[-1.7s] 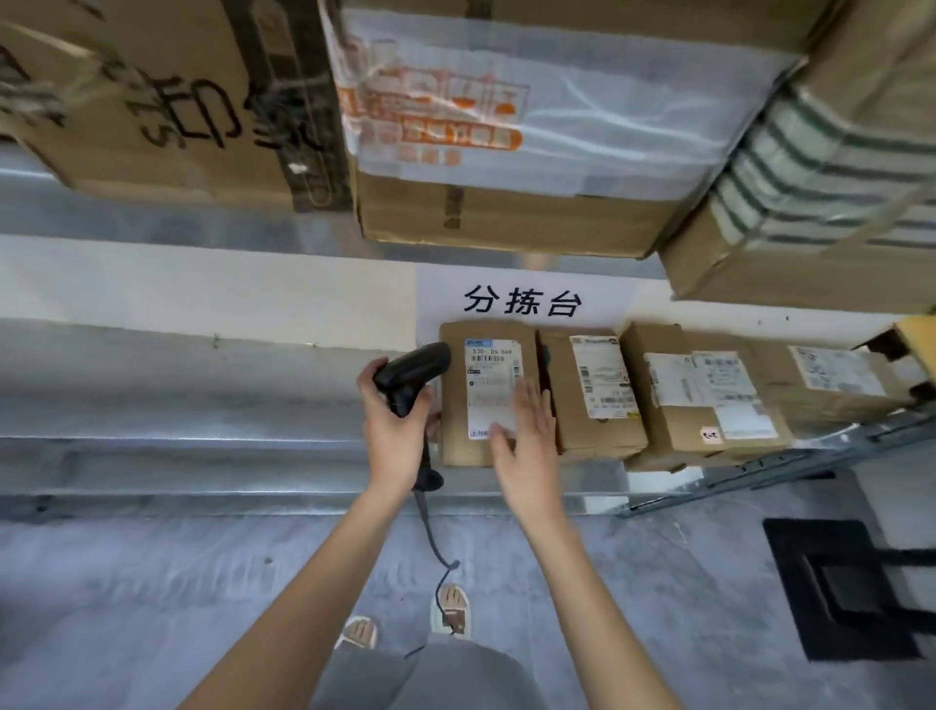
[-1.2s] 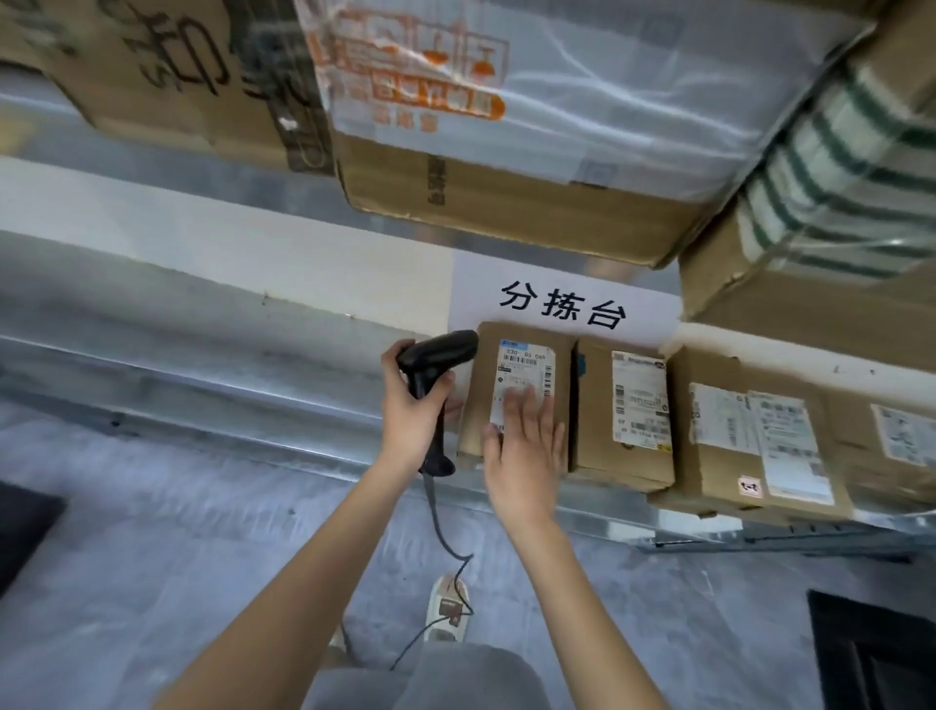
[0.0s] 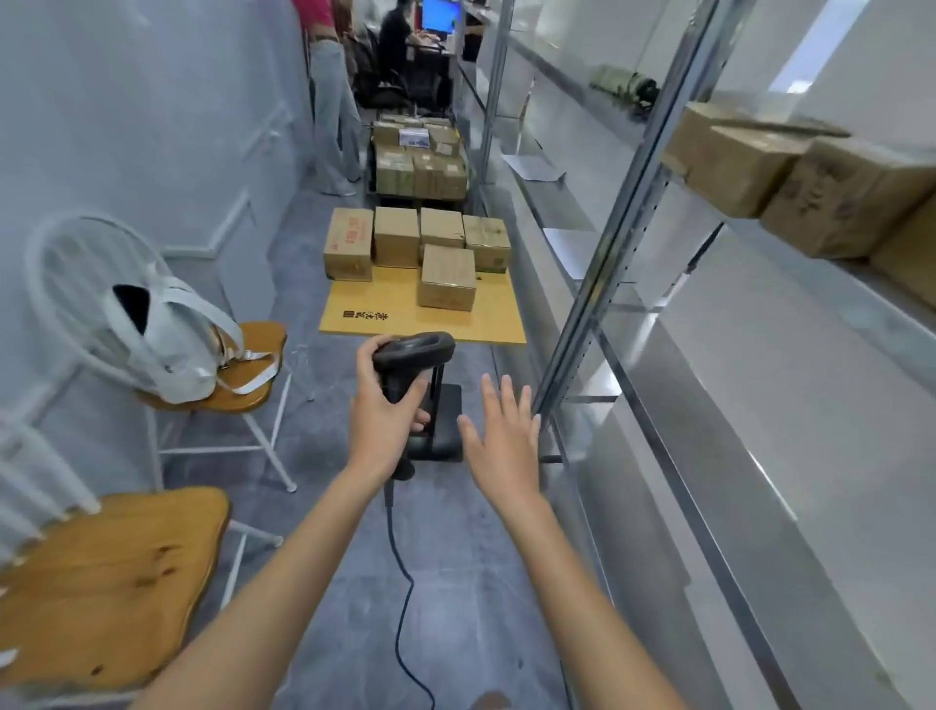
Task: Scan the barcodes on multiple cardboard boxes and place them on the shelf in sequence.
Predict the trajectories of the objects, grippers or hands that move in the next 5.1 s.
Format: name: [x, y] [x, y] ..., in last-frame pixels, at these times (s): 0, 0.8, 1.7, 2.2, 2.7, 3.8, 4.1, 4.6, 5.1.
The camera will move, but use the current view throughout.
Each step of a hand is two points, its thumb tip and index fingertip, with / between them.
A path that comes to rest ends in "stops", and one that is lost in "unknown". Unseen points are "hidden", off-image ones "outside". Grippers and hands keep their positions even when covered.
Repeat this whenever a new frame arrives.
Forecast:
black handheld barcode scanner: [402, 378] [404, 251] [395, 221] [390, 236] [402, 248] [384, 225] [385, 192] stops
cardboard box with handwritten number on label: [448, 277] [448, 277] [448, 277] [448, 278] [453, 277] [464, 275] [455, 244] [438, 226] [438, 212]
left hand: [422, 371]/[397, 337] [417, 251]/[397, 224] [405, 225]/[392, 202] [399, 240]/[384, 221] [410, 252]/[395, 237] [393, 228]/[376, 213] [393, 205]/[379, 174] [390, 210]/[383, 176] [380, 210]/[380, 174]
right hand: [464, 411]/[490, 370] [458, 271]/[474, 247] [424, 253]/[443, 240] [416, 266]/[453, 258] [428, 269]/[459, 260] [450, 265]/[464, 243] [445, 236]/[463, 209] [437, 205]/[441, 181] [440, 188]/[440, 168]

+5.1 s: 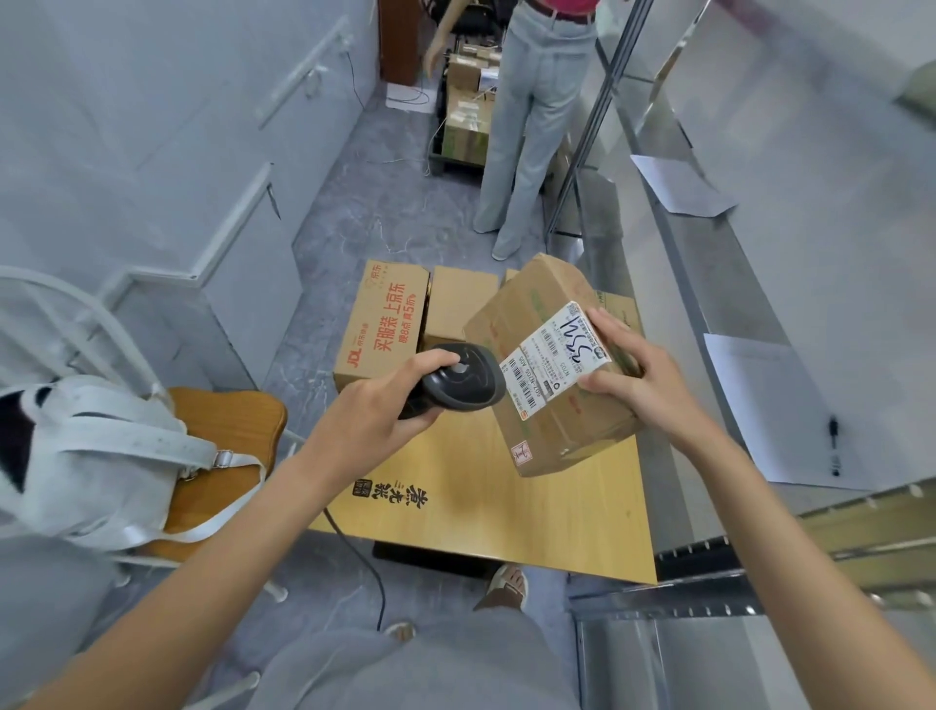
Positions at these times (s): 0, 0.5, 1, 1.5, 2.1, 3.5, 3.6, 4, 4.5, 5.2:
black handheld barcode scanner: [453, 382] [456, 384] [447, 376] [566, 447] outside hidden hidden hidden hidden hidden
cardboard box with handwritten number on label: [553, 366] [552, 361] [564, 397] [725, 511] outside hidden hidden hidden hidden hidden
left hand: [439, 410]/[450, 350] [441, 412]/[450, 352] [460, 397]/[444, 341] [582, 462]/[563, 411] outside unknown
right hand: [580, 381]/[582, 308] [582, 378]/[587, 303] [584, 428]/[614, 363] [724, 561]/[797, 502] outside unknown

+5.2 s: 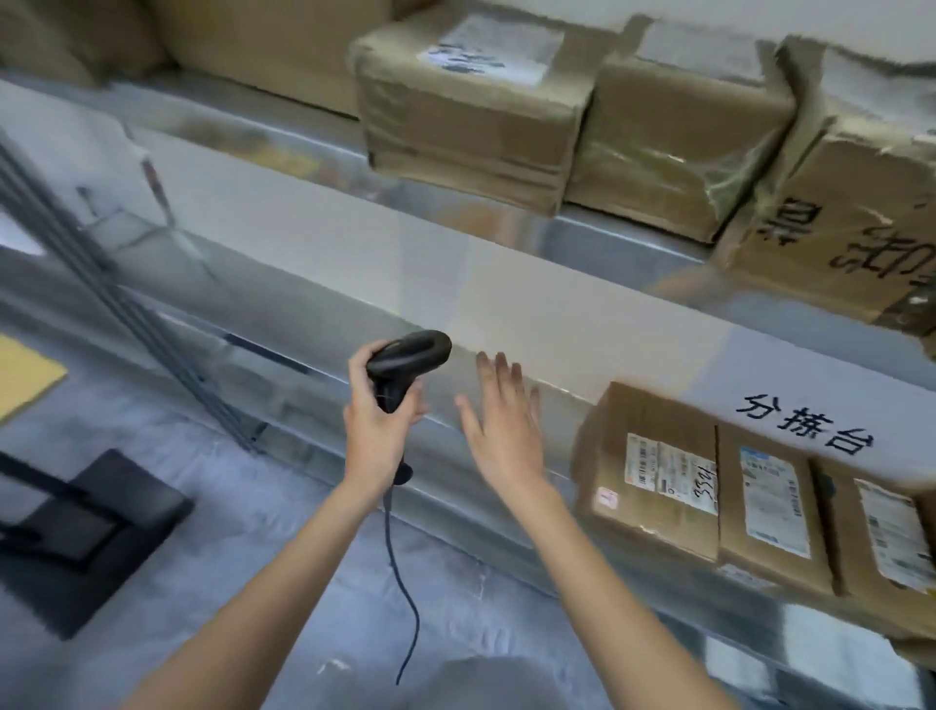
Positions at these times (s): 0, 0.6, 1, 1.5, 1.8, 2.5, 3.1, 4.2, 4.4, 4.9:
black handheld barcode scanner: [396, 375] outside outside outside outside outside outside outside outside outside
left hand: [418, 378]/[391, 342] outside outside outside outside outside outside outside outside outside
right hand: [462, 393]/[487, 350] outside outside outside outside outside outside outside outside outside

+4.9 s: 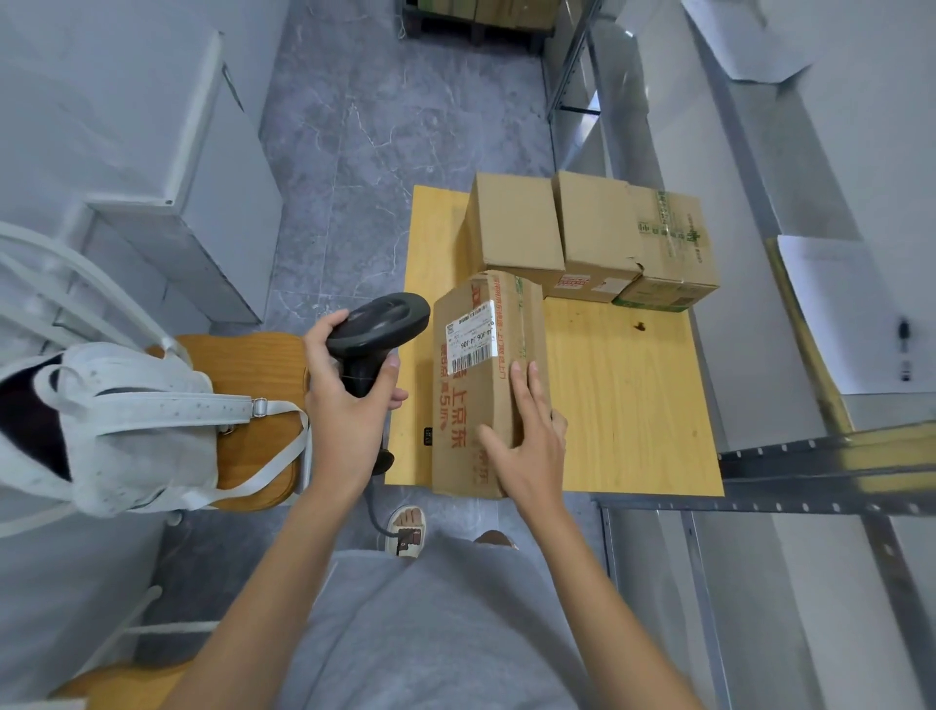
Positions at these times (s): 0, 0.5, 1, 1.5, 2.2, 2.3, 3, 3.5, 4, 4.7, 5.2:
black handheld barcode scanner: [369, 343] [388, 348] [424, 362] [419, 357] [427, 349] [425, 349] [490, 331] [771, 447] outside outside outside
long JDL cardboard box with red print: [487, 381] [530, 370] [555, 356] [554, 351] [561, 339] [561, 338] [597, 373] [850, 555] outside outside outside
left hand: [391, 355]/[349, 312] [412, 357]/[374, 309] [446, 374]/[417, 324] [443, 370]/[410, 319] [452, 362]/[417, 310] [450, 362]/[416, 309] [507, 347]/[488, 295] [781, 464]/[800, 415] outside outside outside
right hand: [481, 426]/[515, 358] [512, 426]/[570, 360] [516, 411]/[585, 356] [514, 403]/[577, 348] [518, 388]/[579, 336] [520, 388]/[581, 335] [568, 412]/[653, 370] [869, 626]/outside outside outside unknown

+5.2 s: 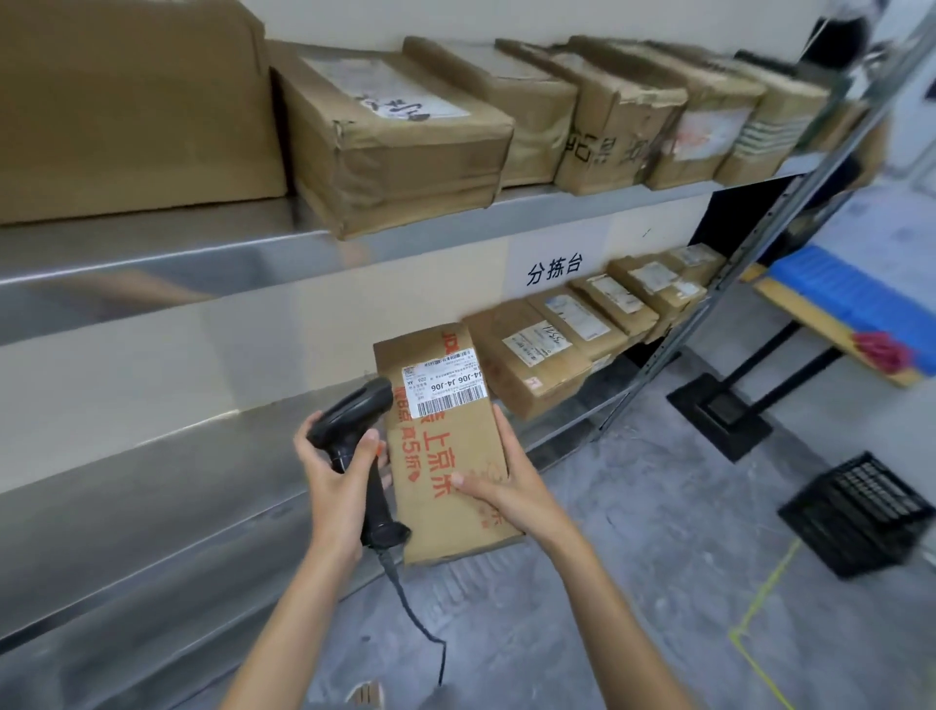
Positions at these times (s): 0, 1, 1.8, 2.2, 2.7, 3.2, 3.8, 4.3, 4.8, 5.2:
black handheld barcode scanner: [348, 438] [423, 381] [434, 387] [427, 373] [403, 401] [385, 504] [348, 448] [388, 453] [358, 418] [366, 404]
long JDL cardboard box with red print: [445, 442] [535, 341] [536, 356] [530, 359] [522, 367] [486, 387] [475, 388] [466, 380] [468, 361] [476, 353]
left hand: [373, 433]/[332, 413] [440, 372]/[403, 365] [451, 382]/[416, 373] [447, 365]/[411, 362] [425, 395]/[388, 391] [396, 482]/[361, 504] [368, 431]/[317, 436] [409, 437]/[354, 447] [380, 408]/[329, 412] [387, 397]/[339, 398]
right hand: [447, 481]/[477, 401] [487, 382]/[511, 336] [482, 391]/[488, 353] [474, 380]/[481, 350] [452, 402]/[467, 357] [422, 427]/[396, 362] [397, 433]/[411, 369] [426, 439]/[405, 374] [396, 404]/[414, 353] [397, 400]/[413, 349]

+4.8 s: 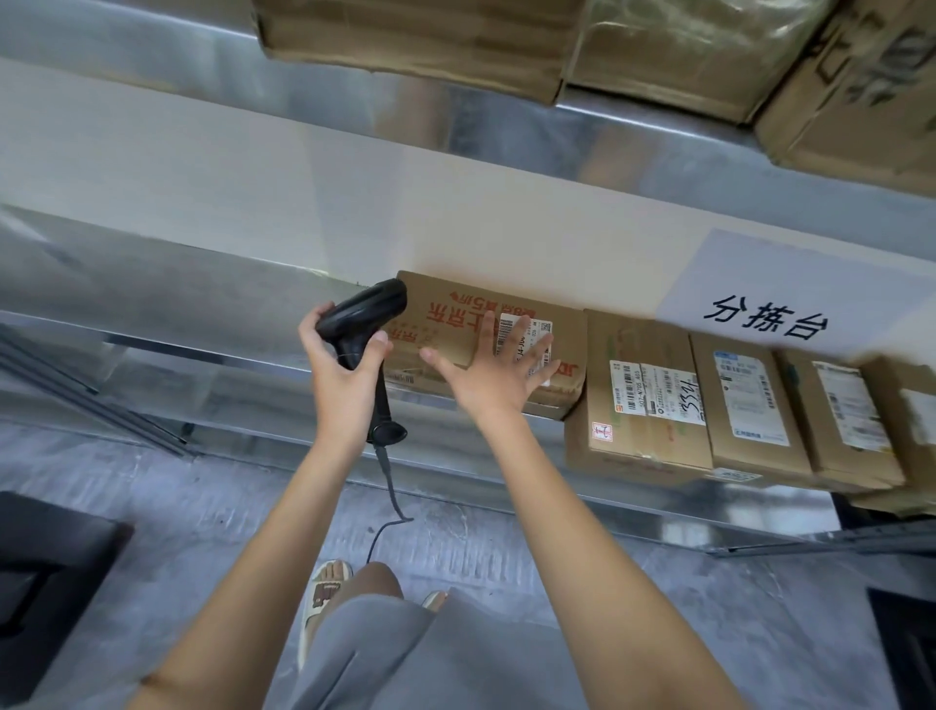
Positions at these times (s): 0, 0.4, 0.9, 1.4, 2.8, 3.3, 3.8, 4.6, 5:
black handheld barcode scanner: [357, 334] [372, 324] [293, 324] outside outside outside outside outside outside
long JDL cardboard box with red print: [483, 344] [498, 341] [464, 345] [320, 394] hidden hidden hidden hidden hidden
left hand: [382, 338]/[337, 311] [396, 331]/[350, 302] [323, 328]/[273, 294] outside unknown
right hand: [423, 348]/[491, 313] [427, 345]/[494, 308] [375, 332]/[424, 279] outside outside outside outside outside outside

